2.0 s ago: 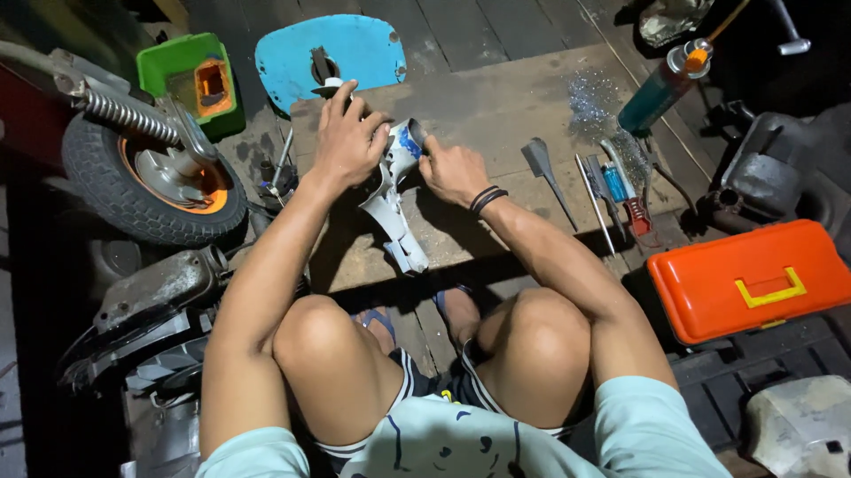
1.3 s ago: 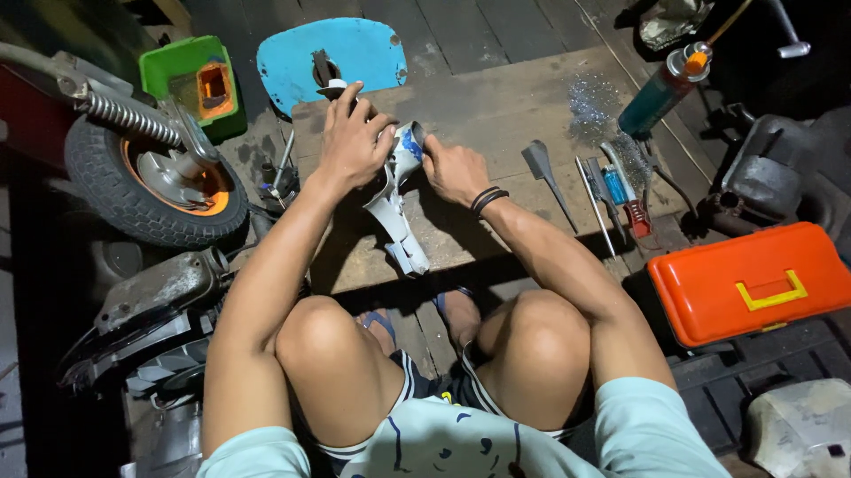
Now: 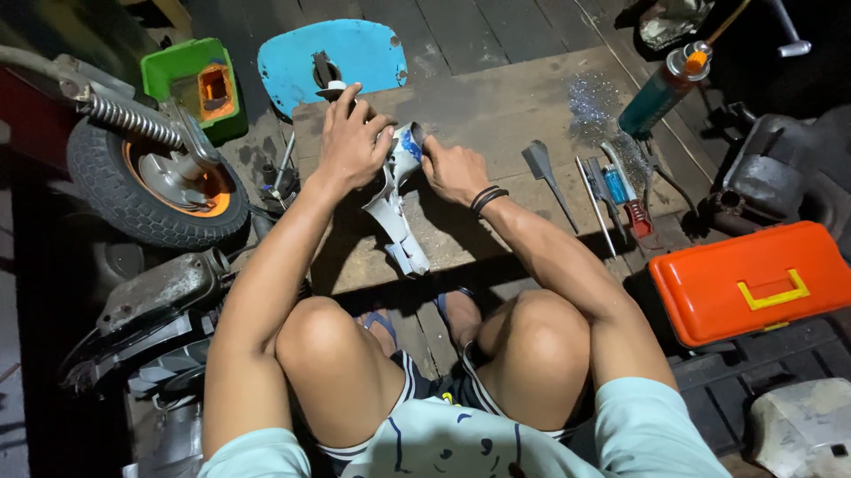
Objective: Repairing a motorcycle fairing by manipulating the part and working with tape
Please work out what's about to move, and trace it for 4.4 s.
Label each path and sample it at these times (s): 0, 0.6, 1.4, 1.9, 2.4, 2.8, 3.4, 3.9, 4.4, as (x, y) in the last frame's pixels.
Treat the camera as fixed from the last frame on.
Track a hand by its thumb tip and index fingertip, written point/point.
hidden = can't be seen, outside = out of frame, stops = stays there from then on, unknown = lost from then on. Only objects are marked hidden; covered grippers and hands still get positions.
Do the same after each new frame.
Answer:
left hand: (391, 129)/(387, 125) (392, 129)/(390, 123) (392, 132)/(390, 127) (391, 132)/(390, 128) (410, 155)/(408, 109) (420, 152)/(417, 114) (424, 153)/(419, 117) (422, 151)/(416, 119) (416, 153)/(411, 120)

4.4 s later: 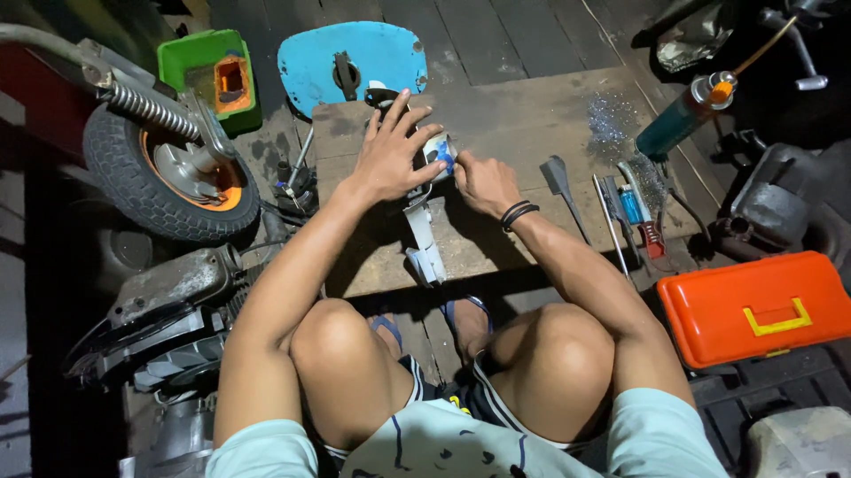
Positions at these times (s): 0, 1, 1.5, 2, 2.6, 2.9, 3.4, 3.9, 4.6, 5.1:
white motorcycle fairing with blue patch: (422, 190) (417, 189) (417, 192) (418, 188) (417, 189) (411, 188) (403, 186) (404, 192) (408, 187) (409, 185)
small dark piece of sandpaper: hidden hidden hidden hidden hidden hidden (457, 97) (434, 143) (451, 147) (454, 155)
left hand: (445, 164)/(440, 131) (441, 166)/(435, 132) (442, 167)/(435, 133) (438, 167)/(430, 133) (438, 169)/(425, 132) (426, 164)/(415, 127) (419, 165)/(410, 128) (404, 162)/(391, 130) (427, 172)/(411, 113) (432, 176)/(408, 102)
right hand: (458, 165)/(465, 167) (455, 170)/(458, 167) (451, 173)/(459, 169) (455, 169)/(460, 165) (453, 166)/(447, 151) (454, 158)/(457, 157) (453, 100)/(457, 101) (437, 151)/(437, 145) (457, 153)/(448, 140) (453, 164)/(448, 154)

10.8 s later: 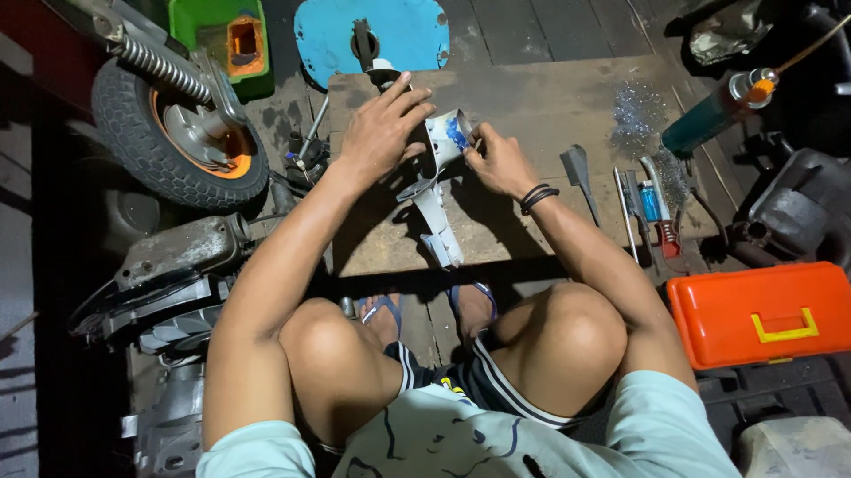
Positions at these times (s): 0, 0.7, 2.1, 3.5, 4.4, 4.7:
left hand: (421, 149)/(430, 105) (421, 150)/(430, 104) (416, 150)/(426, 105) (447, 123)/(427, 123) (458, 120)/(435, 123) (458, 120)/(435, 123)

